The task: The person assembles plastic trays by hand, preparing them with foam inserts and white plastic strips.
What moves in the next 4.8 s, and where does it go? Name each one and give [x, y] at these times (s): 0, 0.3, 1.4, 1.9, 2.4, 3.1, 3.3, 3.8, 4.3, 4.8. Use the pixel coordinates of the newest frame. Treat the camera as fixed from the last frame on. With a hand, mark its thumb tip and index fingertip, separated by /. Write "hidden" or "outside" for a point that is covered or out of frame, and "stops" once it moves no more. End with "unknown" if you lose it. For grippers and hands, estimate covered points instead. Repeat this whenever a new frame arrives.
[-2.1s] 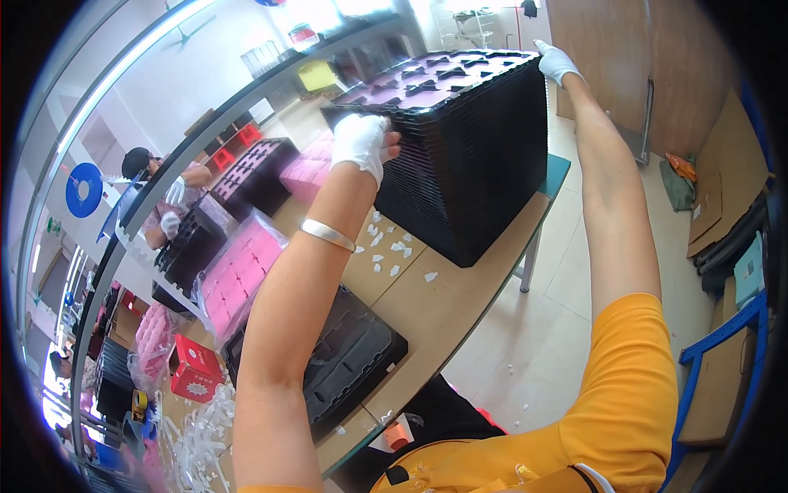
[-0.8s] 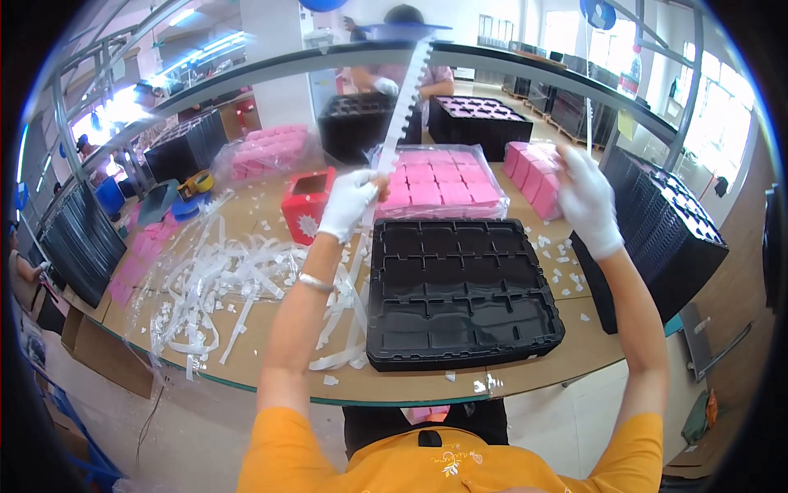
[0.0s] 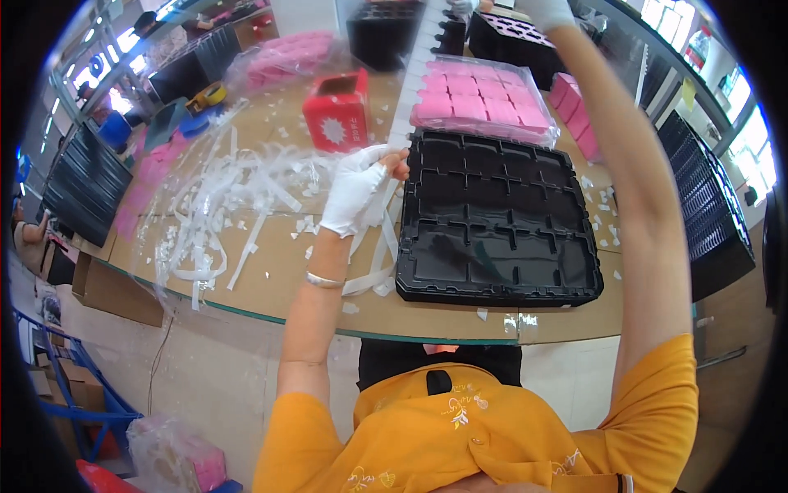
long white strip of adhesive tabs: [405, 111] [426, 120] [435, 126] [391, 121] [407, 122] [401, 124] [398, 136] [401, 138] [408, 123] [410, 119]
small white adhesive tab: hidden hidden hidden hidden hidden [431, 151] [441, 244] [447, 258] stops
left hand: [397, 157]/[403, 156] [418, 160]/[424, 157] [414, 154]/[413, 148] [381, 152]/[383, 137] [398, 155]/[399, 146] [390, 155]/[391, 143] [389, 153]/[392, 141] [393, 156]/[396, 144] [396, 160]/[398, 148] [401, 161]/[404, 143]
right hand: outside [452, 149]/[447, 148] [439, 150]/[438, 158] [443, 143]/[451, 150] [430, 135]/[432, 137] [442, 149]/[445, 160] [446, 235]/[454, 240] [457, 231]/[464, 231] [460, 139]/[449, 133] [435, 164]/[410, 143]

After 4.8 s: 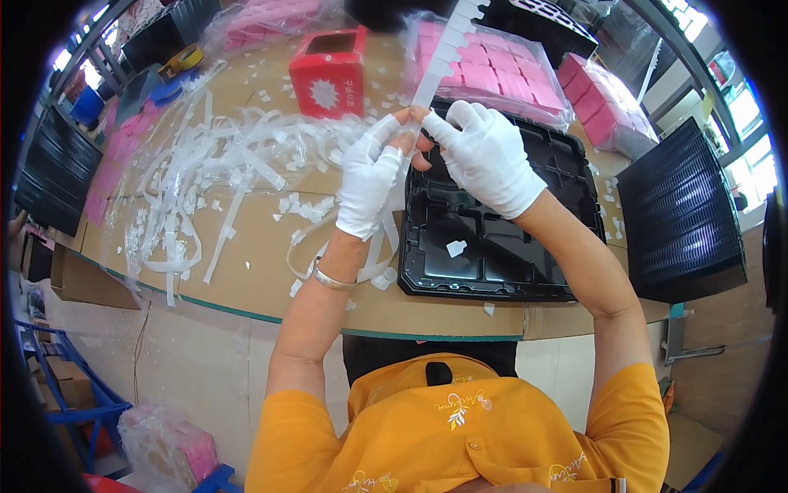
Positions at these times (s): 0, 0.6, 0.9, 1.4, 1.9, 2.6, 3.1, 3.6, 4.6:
long white strip of adhesive tabs: [428, 86] [426, 100] [428, 95] [428, 100] [436, 101] [447, 100] [441, 100] [475, 76] [485, 59]
left hand: [407, 134]/[410, 112] [409, 130]/[417, 120] [406, 131]/[414, 118] [410, 134]/[415, 124] [412, 138]/[419, 128] [419, 144]/[422, 132] [418, 146]/[417, 120] [447, 81]/[464, 95] [457, 82]/[472, 81]
right hand: [448, 141]/[421, 114] [463, 146]/[434, 119] [448, 148]/[421, 122] [457, 153]/[426, 130] [456, 152]/[434, 128] [465, 147]/[435, 127] [488, 124]/[475, 87] [489, 117]/[477, 92] [518, 98]/[497, 64]

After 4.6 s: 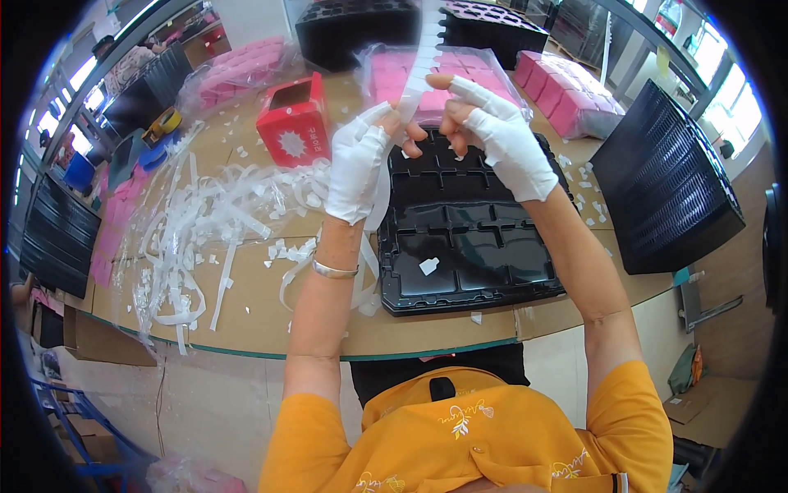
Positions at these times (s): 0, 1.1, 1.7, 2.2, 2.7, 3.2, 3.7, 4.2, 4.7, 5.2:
long white strip of adhesive tabs: [416, 84] [420, 101] [440, 100] [382, 105] [370, 98] [368, 91] [370, 95] [394, 99] [408, 98] [400, 108]
left hand: [394, 113]/[411, 107] [414, 139]/[428, 133] [416, 148]/[424, 134] [373, 125]/[389, 114] [362, 123]/[378, 112] [354, 120]/[369, 106] [360, 122]/[375, 108] [382, 127]/[395, 122] [392, 125]/[412, 129] [395, 123]/[405, 126]
right hand: [452, 112]/[429, 86] [445, 159]/[419, 126] [483, 127]/[459, 117] [458, 170]/[439, 157] [413, 151]/[385, 125] [395, 140]/[374, 107] [428, 150]/[407, 147] [436, 133]/[426, 123] [432, 153]/[402, 132] [432, 169]/[400, 155]

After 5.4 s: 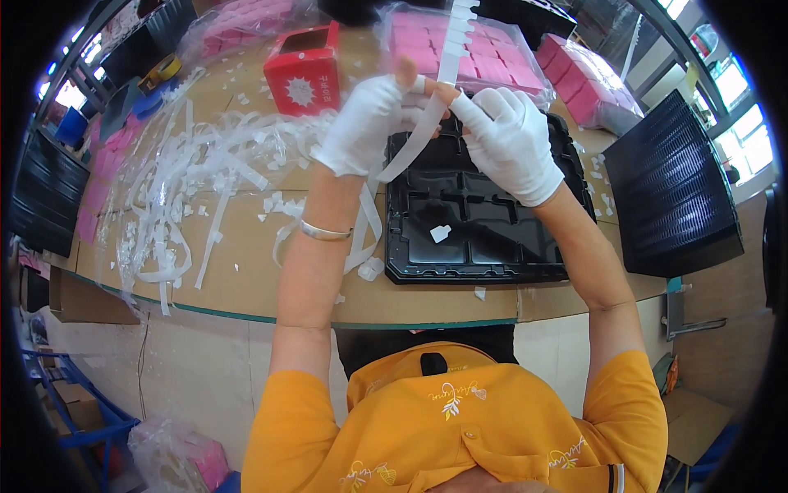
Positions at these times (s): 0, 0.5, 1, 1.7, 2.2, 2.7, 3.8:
long white strip of adhesive tabs: [447, 74] [448, 66] [398, 75] [417, 39] [336, 150] [403, 145] [430, 53]
left hand: [423, 76]/[436, 89] [428, 99]/[427, 88] [382, 94]/[390, 78] [357, 205]/[361, 196] [312, 235]/[312, 225] [370, 225]/[379, 211] [405, 225]/[422, 219]
right hand: [469, 122]/[438, 88] [469, 96]/[442, 84] [478, 156]/[473, 142] unknown

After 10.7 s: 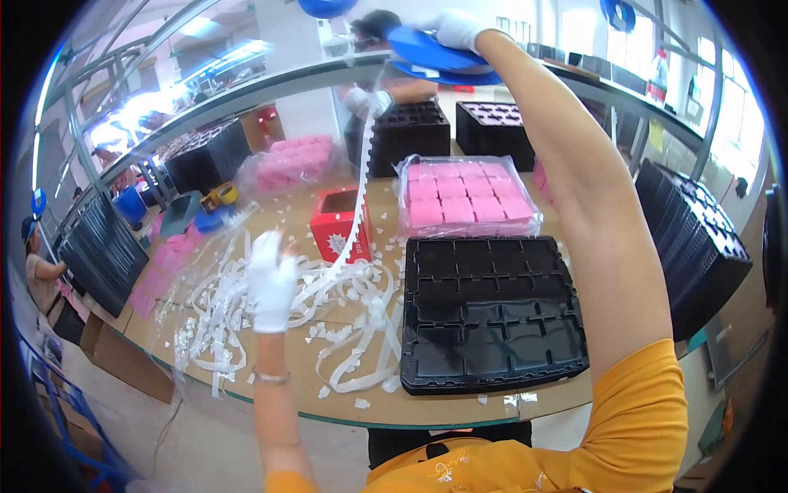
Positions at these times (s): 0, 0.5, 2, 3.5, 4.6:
long white strip of adhesive tabs: [362, 197] [398, 184] [433, 183] [458, 287] [438, 254]
left hand: [291, 247]/[280, 232] [414, 86]/[379, 68] [409, 235]/[378, 210] [455, 335]/[455, 330] [430, 326]/[438, 323]
right hand: [430, 29]/[422, 24] [438, 29]/[409, 21] [514, 98]/[503, 75] [467, 324]/[464, 332] [536, 251]/[548, 252]

